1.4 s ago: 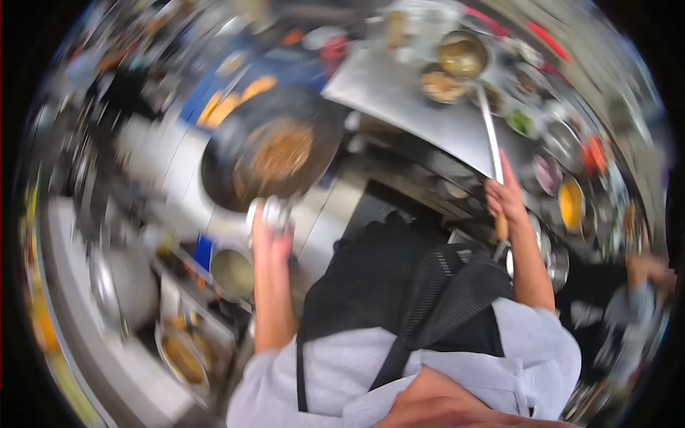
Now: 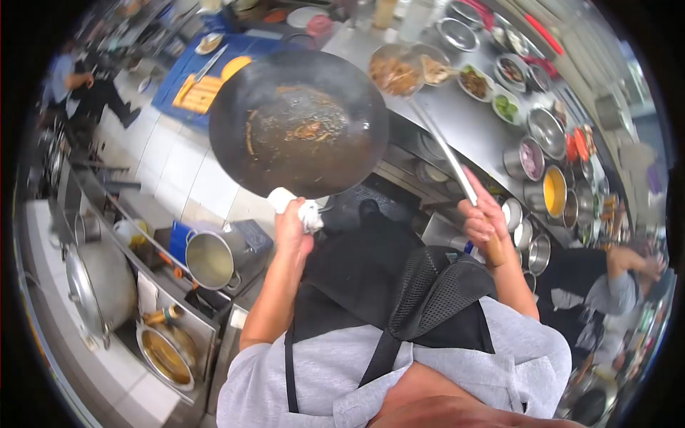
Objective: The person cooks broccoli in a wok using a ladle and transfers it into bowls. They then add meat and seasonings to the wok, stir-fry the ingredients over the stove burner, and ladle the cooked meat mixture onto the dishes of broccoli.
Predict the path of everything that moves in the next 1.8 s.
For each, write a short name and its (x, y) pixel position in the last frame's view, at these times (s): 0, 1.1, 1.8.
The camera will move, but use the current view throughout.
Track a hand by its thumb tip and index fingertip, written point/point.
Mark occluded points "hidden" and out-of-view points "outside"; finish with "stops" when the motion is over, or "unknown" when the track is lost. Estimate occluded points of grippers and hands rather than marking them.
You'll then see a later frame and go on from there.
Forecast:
black wok: (299, 126) (315, 96) (318, 92)
long metal ladle: (433, 131) (540, 143) (547, 133)
white cloth: (302, 210) (307, 175) (306, 174)
stir-fried meat portion: (394, 74) (524, 108) (524, 108)
left hand: (300, 199)/(299, 198) (300, 159)/(306, 160) (299, 156)/(307, 158)
right hand: (482, 200)/(465, 169) (529, 177)/(539, 161) (541, 164)/(547, 150)

